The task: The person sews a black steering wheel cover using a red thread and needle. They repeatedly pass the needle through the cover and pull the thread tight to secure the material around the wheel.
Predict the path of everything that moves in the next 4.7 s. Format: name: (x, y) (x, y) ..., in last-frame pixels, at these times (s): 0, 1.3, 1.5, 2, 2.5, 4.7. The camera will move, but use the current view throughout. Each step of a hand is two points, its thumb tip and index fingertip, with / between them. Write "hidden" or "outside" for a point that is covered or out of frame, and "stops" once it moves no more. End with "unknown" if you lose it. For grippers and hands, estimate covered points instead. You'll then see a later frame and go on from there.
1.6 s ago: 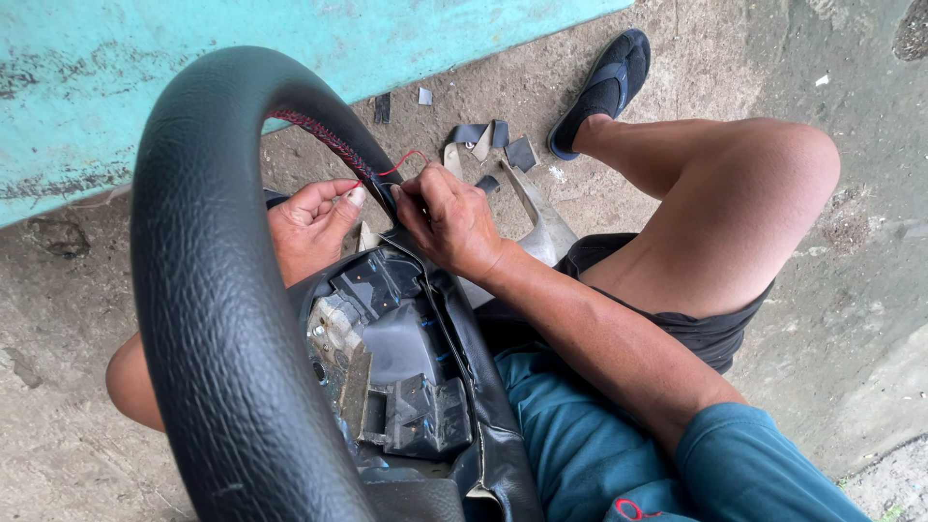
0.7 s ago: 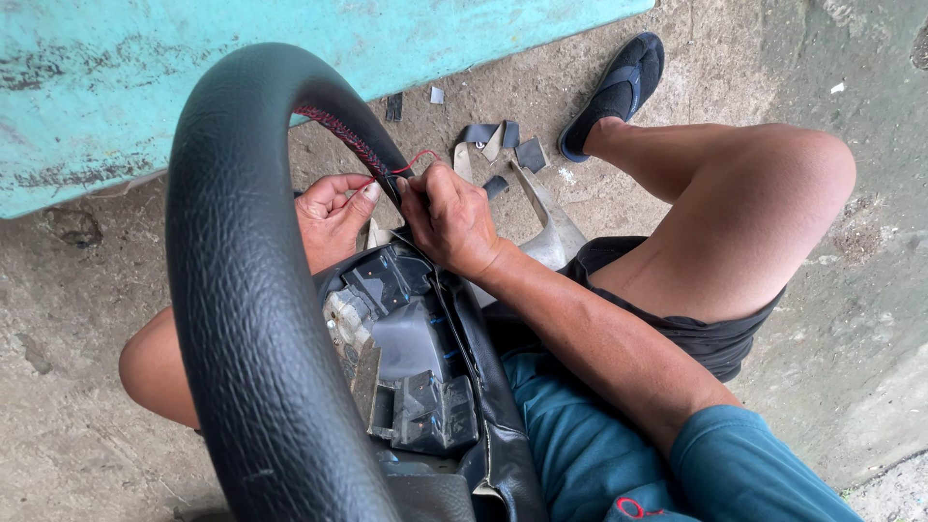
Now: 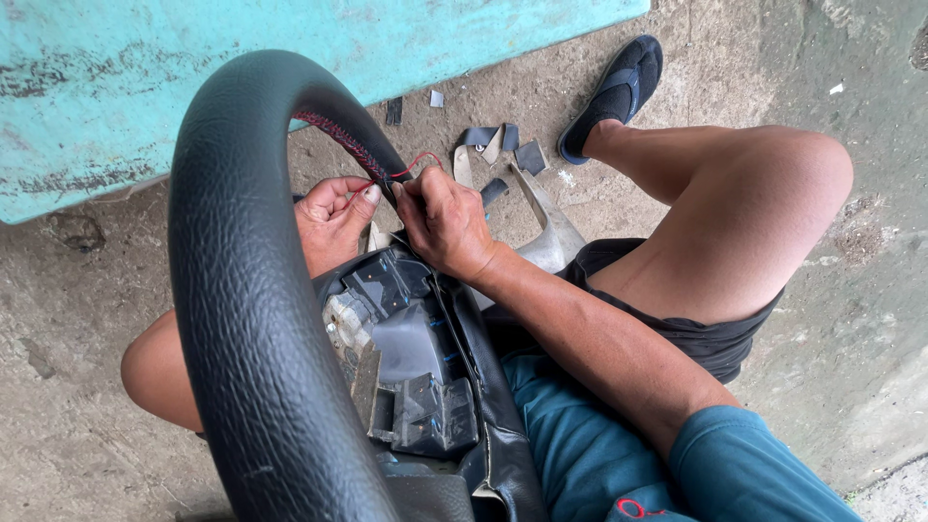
red thread: (405, 170) (384, 183) (384, 181) (396, 170) (408, 170) (364, 205)
left hand: (373, 194)/(375, 190) (367, 206)/(369, 190) (364, 205)/(368, 188) (362, 185)/(366, 182) (351, 230)/(341, 215) (63, 498)/(70, 488)
right hand: (397, 193)/(415, 194) (393, 193)/(412, 193) (391, 196)/(409, 191) (402, 199)/(405, 190) (395, 199)/(397, 190) (452, 187)/(447, 172)

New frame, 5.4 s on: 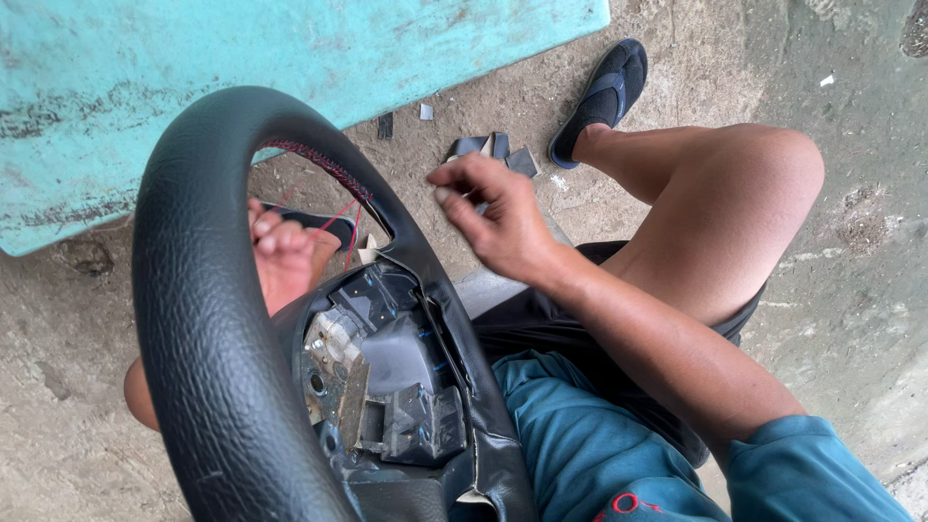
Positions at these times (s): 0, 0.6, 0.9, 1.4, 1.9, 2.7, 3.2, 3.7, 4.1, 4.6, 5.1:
curved metal needle: hidden hidden (449, 168) (445, 211) (442, 237) (384, 223) stops
red thread: (348, 222) (359, 226) (366, 229) (427, 273) (403, 270) (381, 269) (388, 261) (377, 267) stops
left hand: (242, 204)/(258, 200) (302, 275)/(316, 261) (325, 210)/(318, 203) (329, 205)/(332, 207) (356, 222)/(353, 216) (361, 228)/(364, 225) stops
right hand: (439, 198)/(433, 185) (324, 179)/(292, 172) (474, 174)/(455, 157) (531, 260)/(527, 269) (462, 225)/(461, 230) (417, 236)/(400, 223) (431, 255)/(405, 231) (420, 260)/(398, 238) (416, 262)/(396, 241) (412, 260)/(395, 237) (406, 258)/(393, 234)

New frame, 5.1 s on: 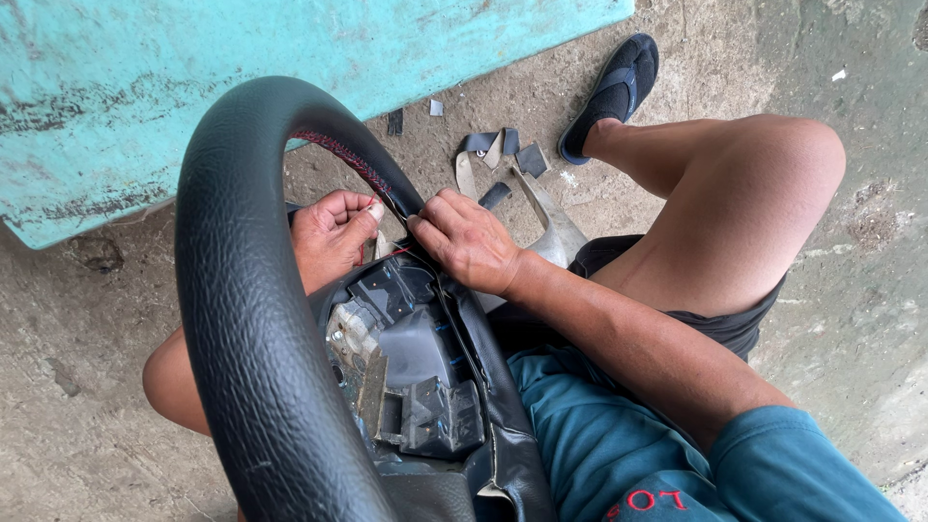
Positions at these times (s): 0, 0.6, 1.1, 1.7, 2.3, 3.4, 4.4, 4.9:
curved metal needle: (400, 216) (403, 218) (407, 220) (407, 219) (396, 200) (402, 188) hidden hidden
red thread: (394, 252) (394, 254) (393, 255) (394, 254) (397, 248) (400, 227) (402, 189) (398, 190)
left hand: (378, 214)/(379, 212) (377, 214)/(380, 213) (380, 214)/(382, 213) (379, 213)/(381, 212) (379, 215)/(380, 210) (360, 208)/(356, 207) (344, 205)/(356, 216) (305, 190)/(318, 202)
right hand: (425, 247)/(412, 223) (423, 247)/(411, 222) (422, 249)/(411, 227) (420, 250)/(409, 226) (417, 235)/(407, 209) (426, 172)/(433, 169) (427, 203)/(425, 186) (425, 146)/(420, 156)

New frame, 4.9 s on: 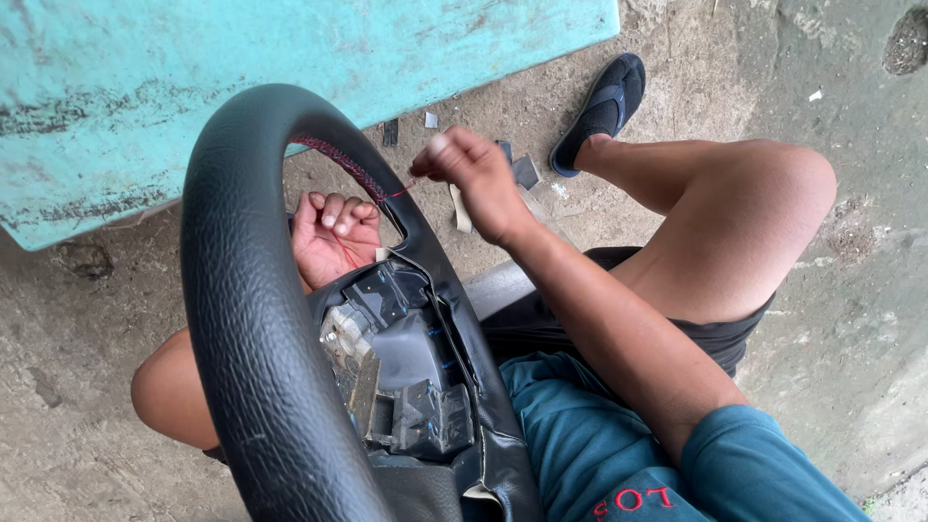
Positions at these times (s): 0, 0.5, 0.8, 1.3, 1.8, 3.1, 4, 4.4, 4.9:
red thread: (397, 193) (402, 196) (371, 241) (399, 191) (392, 195) (400, 199) stops
left hand: (304, 191)/(317, 203) (311, 190)/(322, 203) (310, 194)/(324, 205) (321, 174)/(330, 190) (382, 207)/(361, 179) (379, 205)/(368, 181) (378, 203)/(369, 209) (388, 187)/(370, 192) (386, 187)/(363, 199)
right hand: (425, 150)/(420, 160) (435, 185)/(443, 206) (450, 135)/(447, 171) (439, 125)/(441, 157) (426, 162)/(421, 180) (425, 207)/(443, 210) (412, 194)/(449, 207) stops

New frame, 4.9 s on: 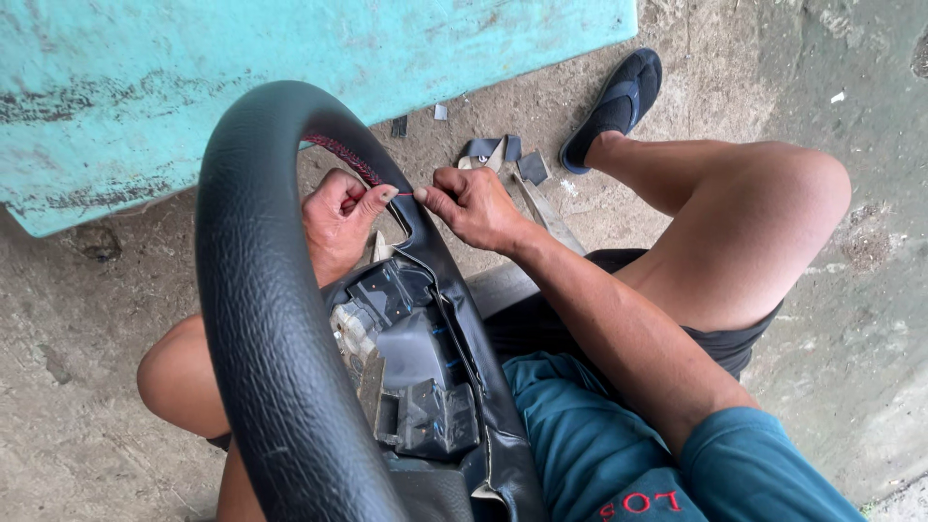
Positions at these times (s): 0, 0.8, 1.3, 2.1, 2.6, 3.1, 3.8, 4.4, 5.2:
curved metal needle: hidden hidden hidden hidden (538, 390) (445, 202) (409, 207) (406, 209) (401, 210)
red thread: (405, 194) (392, 190) (400, 192) (497, 270) (460, 293) (404, 246) (403, 258) (401, 261) (395, 260)
left hand: (387, 187)/(364, 199) (164, 367)/(164, 365) (198, 443)/(200, 437) (349, 226)/(385, 229) (347, 212)/(361, 210) (368, 237)/(382, 225) (375, 244)/(383, 210) (373, 249)/(381, 210) (383, 252)/(391, 211)
right hand: (416, 191)/(451, 206) (487, 191)/(481, 205) (581, 213)/(586, 212) (676, 395)/(648, 367) (576, 378)/(548, 369) (439, 212)/(445, 212) (423, 214)/(433, 212) (409, 216)/(430, 221) (403, 217)/(424, 221)

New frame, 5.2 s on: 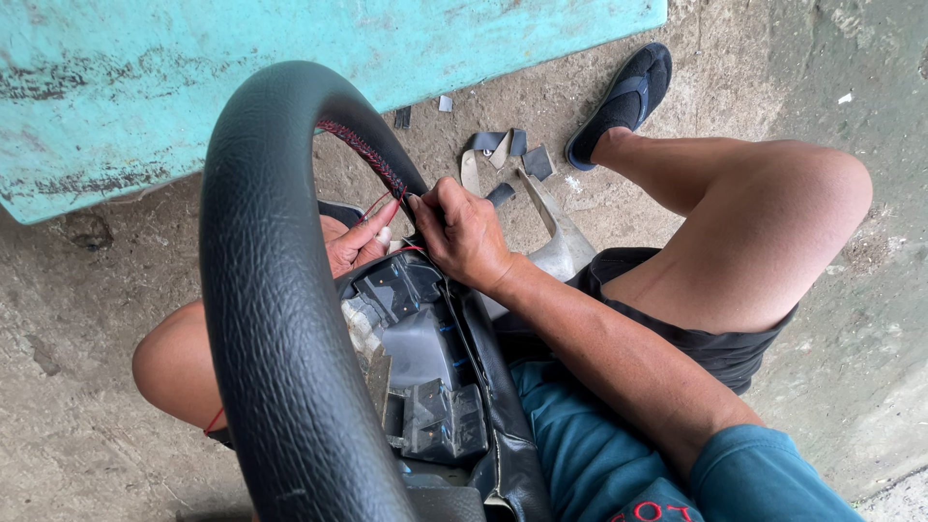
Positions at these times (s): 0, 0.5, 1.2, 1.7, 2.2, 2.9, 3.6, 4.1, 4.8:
red thread: (402, 248) (397, 230) (392, 225) (398, 212) (408, 205) (377, 195) (372, 197) (371, 209) (312, 181)
left hand: (389, 239)/(398, 197) (393, 234)/(395, 201) (377, 233)/(377, 211) (365, 218)/(369, 209) (379, 201)/(380, 190) (308, 237)/(312, 235) (268, 253)/(280, 255) (350, 227)/(342, 239) (151, 236)/(180, 266)
right hand: (413, 204)/(435, 209) (419, 212)/(431, 202) (422, 229)/(398, 204) (440, 235)/(444, 226) (449, 218)/(459, 213) (446, 224)/(461, 220) (487, 172)/(481, 153) (466, 183)/(462, 169) (356, 252)/(331, 235)

